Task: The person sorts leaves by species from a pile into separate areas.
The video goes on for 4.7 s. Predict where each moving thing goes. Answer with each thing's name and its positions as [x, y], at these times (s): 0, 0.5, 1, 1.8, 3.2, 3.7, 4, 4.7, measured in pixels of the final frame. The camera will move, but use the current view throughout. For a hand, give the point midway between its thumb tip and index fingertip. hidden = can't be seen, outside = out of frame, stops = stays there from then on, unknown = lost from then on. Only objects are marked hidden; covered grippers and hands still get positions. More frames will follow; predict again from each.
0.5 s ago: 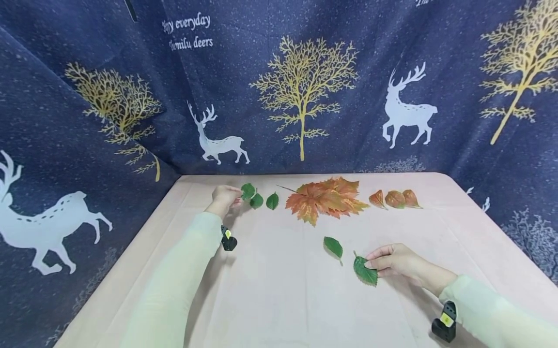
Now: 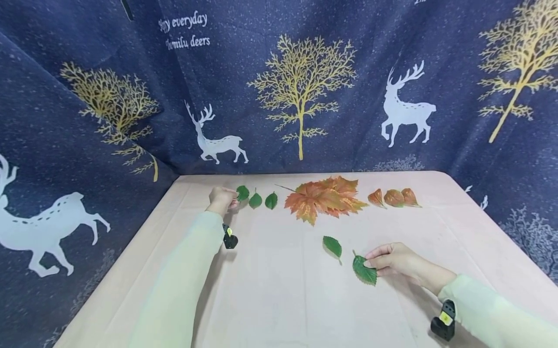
left hand: [235, 195] [232, 199] [231, 200] [227, 198] [254, 197] [274, 207] [289, 213] [312, 233]

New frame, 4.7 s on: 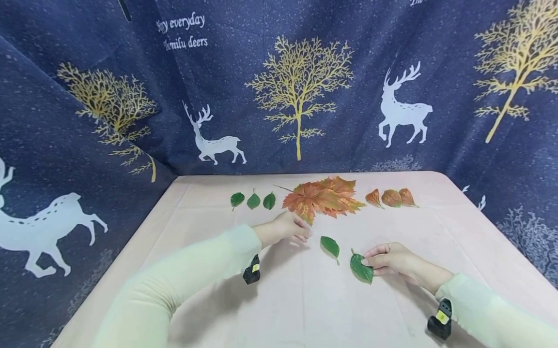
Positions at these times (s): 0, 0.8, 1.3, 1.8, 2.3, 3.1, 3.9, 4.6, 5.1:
green leaf: [330, 246] [330, 246] [330, 244] [327, 241] [320, 231] [283, 213] [244, 212] [239, 216] [238, 216]
left hand: [310, 233] [324, 244] [323, 244] [321, 241] [313, 230] [276, 210] [237, 207] [231, 213] [232, 213]

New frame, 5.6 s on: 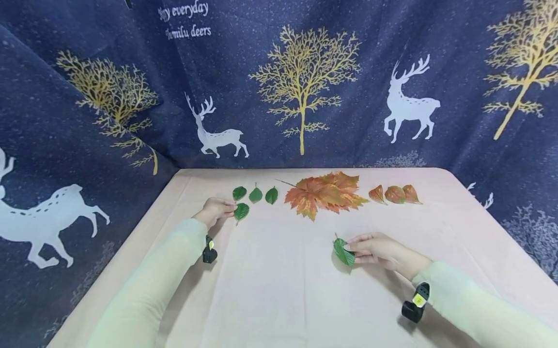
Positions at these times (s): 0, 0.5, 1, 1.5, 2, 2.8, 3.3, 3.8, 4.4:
green leaf: [344, 252] [332, 239] [321, 230] [303, 218] [285, 212] [266, 213] [261, 216] stops
right hand: [346, 248] [333, 234] [324, 226] [305, 213] [288, 208] [267, 210] stops

